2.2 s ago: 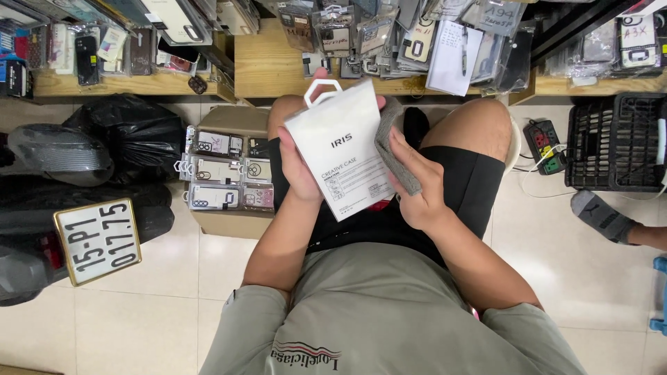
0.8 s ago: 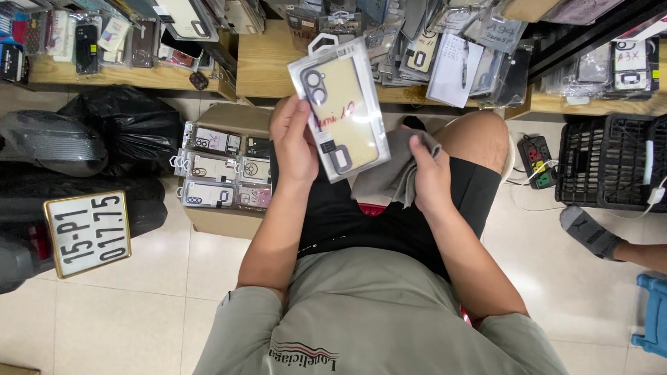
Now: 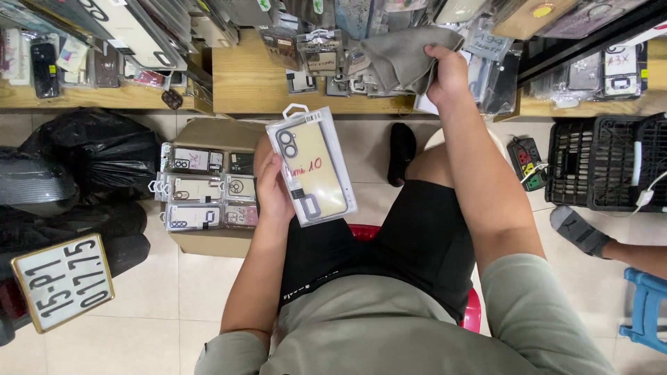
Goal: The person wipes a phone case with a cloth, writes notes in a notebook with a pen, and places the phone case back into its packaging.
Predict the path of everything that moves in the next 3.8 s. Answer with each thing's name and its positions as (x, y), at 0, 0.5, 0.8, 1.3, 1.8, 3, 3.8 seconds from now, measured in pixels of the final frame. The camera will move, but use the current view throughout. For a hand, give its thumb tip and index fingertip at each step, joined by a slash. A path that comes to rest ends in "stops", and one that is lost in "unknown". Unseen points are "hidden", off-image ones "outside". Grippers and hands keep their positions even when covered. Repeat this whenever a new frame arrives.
packaged cream phone case: (312, 167) (318, 171) (321, 173) (328, 176) (341, 166) (282, 189) (292, 190)
white lined notebook: (429, 96) (429, 96) (429, 96) (429, 96) (432, 86) (445, 121) (297, 265)
ballpoint pen: (454, 75) (454, 75) (454, 75) (454, 75) (436, 82) hidden (398, 270)
left hand: (279, 157)/(289, 146) (284, 157)/(299, 145) (289, 159)/(301, 146) (294, 161)/(307, 153) (319, 155)/(325, 152) (252, 184)/(249, 174) (315, 243)/(326, 204)
right hand: (427, 52)/(428, 45) (436, 34)/(436, 36) (463, 29)/(444, 41) (462, 65)/(469, 71) (454, 82)/(456, 81) (507, 122)/(509, 121) (386, 261)/(385, 226)

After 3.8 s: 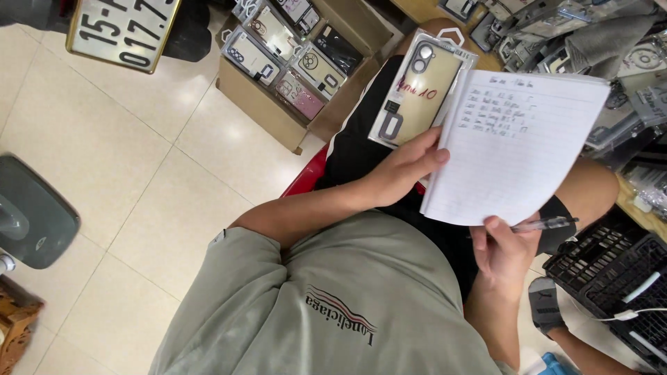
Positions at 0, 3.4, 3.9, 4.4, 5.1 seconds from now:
white lined notebook: (513, 149) (535, 192) (534, 192) (524, 189) (494, 168)
ballpoint pen: (534, 226) hidden hidden hidden (631, 248)
left hand: (447, 152)/(464, 126) (465, 197)/(474, 167) (461, 195)/(469, 165) (457, 193)/(465, 164) (439, 177)/(444, 144)

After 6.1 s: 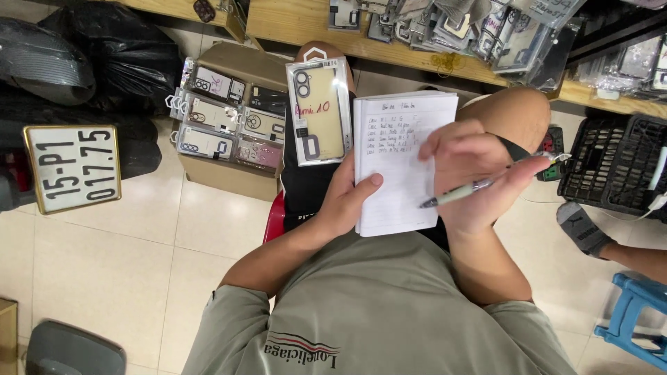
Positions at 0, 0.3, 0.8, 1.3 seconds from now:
white lined notebook: (402, 162) (414, 165) (419, 171) (422, 172)
ballpoint pen: (488, 182) (448, 185) (459, 209) (453, 216)
left hand: (382, 173)/(383, 146) (394, 182)/(368, 118) (391, 193)/(382, 127) (400, 199)/(386, 134)
right hand: (537, 165)/(454, 145) (413, 172)/(421, 158) (404, 181)/(414, 181) (410, 182)/(418, 191)

